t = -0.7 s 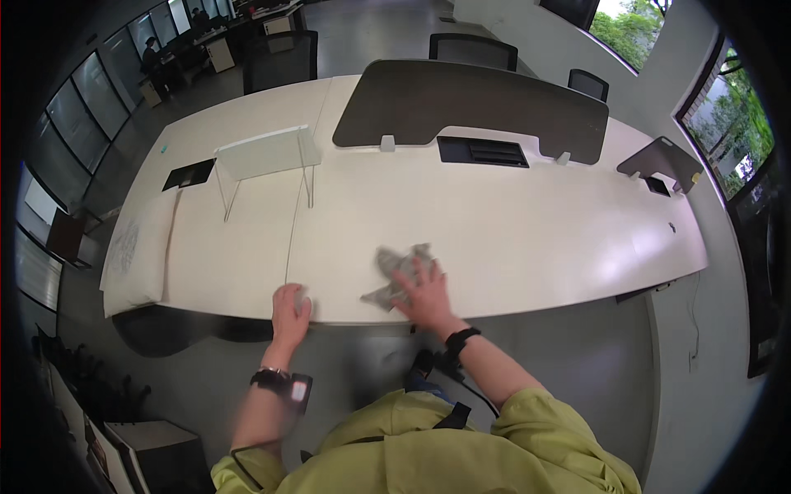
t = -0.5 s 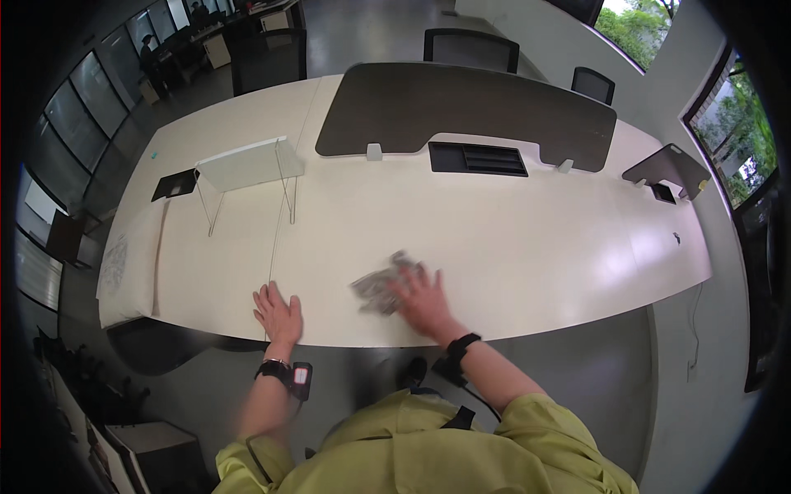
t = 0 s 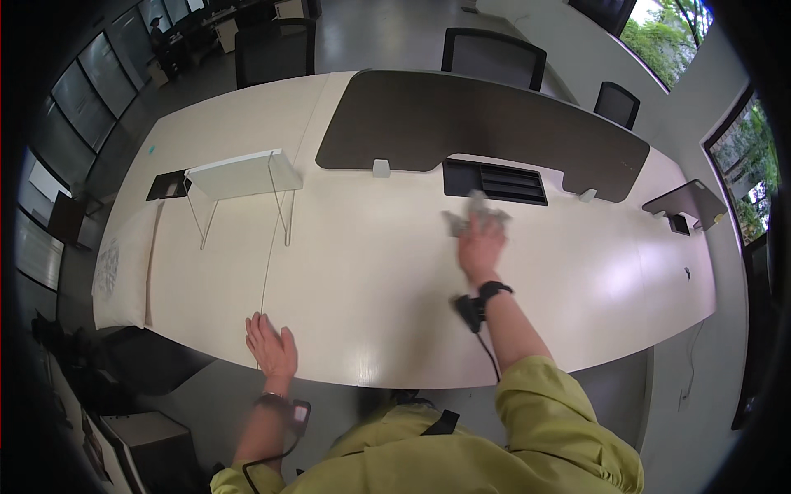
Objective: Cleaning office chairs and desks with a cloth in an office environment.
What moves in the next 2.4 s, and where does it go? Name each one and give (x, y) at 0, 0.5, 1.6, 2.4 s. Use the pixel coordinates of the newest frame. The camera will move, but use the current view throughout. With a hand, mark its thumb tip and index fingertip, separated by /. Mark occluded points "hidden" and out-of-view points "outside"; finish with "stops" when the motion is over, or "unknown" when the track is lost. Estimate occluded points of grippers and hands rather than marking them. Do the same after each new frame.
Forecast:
gray cleaning cloth: (476, 216) (427, 287) (385, 196) (316, 230)
right hand: (464, 235)/(475, 216) (448, 309)/(441, 287) (382, 220)/(390, 196) (324, 259)/(315, 236)

